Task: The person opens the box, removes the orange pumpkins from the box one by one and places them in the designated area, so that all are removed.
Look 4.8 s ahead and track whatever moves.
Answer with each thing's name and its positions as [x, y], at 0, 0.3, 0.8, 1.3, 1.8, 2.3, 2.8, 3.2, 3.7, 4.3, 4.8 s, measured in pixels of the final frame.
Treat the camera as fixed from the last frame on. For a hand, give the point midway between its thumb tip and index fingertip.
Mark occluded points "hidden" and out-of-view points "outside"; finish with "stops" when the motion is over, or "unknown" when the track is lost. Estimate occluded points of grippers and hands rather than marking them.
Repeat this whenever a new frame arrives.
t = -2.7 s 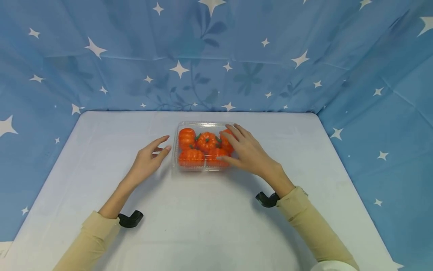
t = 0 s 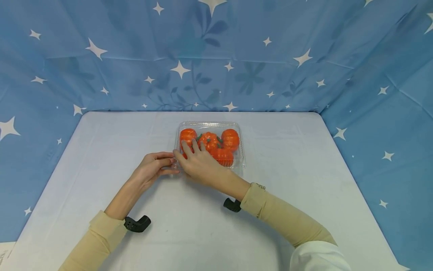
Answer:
right hand: [182, 161] [182, 160] [182, 160] [191, 159] [198, 160] [208, 158] [216, 160] [221, 159] [224, 160] [232, 156] [237, 156]

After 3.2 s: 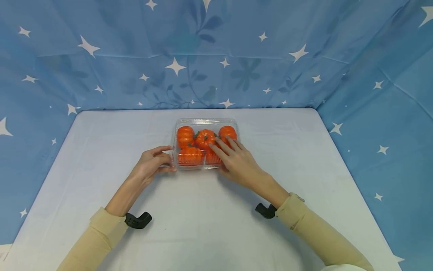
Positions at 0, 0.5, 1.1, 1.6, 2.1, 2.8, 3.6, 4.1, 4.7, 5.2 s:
clear plastic clamshell box: [206, 145] [207, 144] [206, 145] [205, 144] [205, 144] [205, 144] [192, 149] [187, 152] [182, 151] [183, 148]
left hand: [175, 154] [174, 153] [174, 153] [174, 153] [175, 153] [174, 153] [161, 160] [154, 165] [149, 168] [147, 171]
right hand: [218, 157] [222, 158] [229, 153] [234, 153] [236, 154] [239, 155] [228, 150] [220, 130] [218, 104] [217, 94]

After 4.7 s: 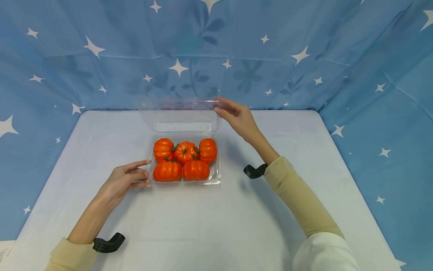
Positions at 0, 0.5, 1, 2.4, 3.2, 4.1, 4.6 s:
right hand: [219, 105] [219, 95] [218, 105] [220, 119] [218, 140] [207, 155] [206, 156]

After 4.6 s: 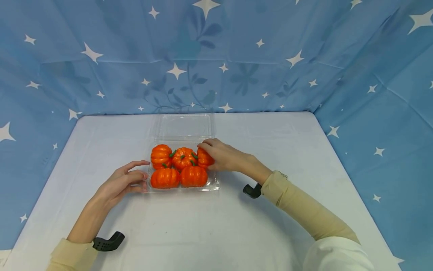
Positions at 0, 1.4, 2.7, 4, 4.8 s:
small orange pumpkin: [205, 156] [212, 151] [225, 142] [246, 138] [246, 138]
right hand: [205, 158] [216, 150] [231, 143] [253, 139] [254, 139]

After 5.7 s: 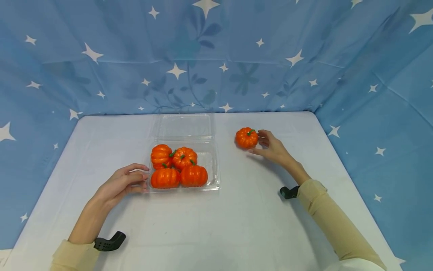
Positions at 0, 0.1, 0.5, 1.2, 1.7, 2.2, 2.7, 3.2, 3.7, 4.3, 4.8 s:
right hand: [258, 141] [259, 142] [259, 150] [245, 154] [232, 156] [218, 159] [206, 165] [199, 173] [197, 180] [195, 176] [194, 174]

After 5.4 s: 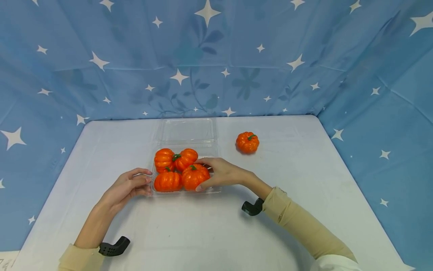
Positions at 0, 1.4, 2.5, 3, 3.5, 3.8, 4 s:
small orange pumpkin: [196, 178] [204, 170] [229, 162] [247, 161] [263, 159] [269, 156] [272, 153]
right hand: [198, 176] [208, 169] [234, 163] [251, 162] [268, 159] [275, 156] [277, 152]

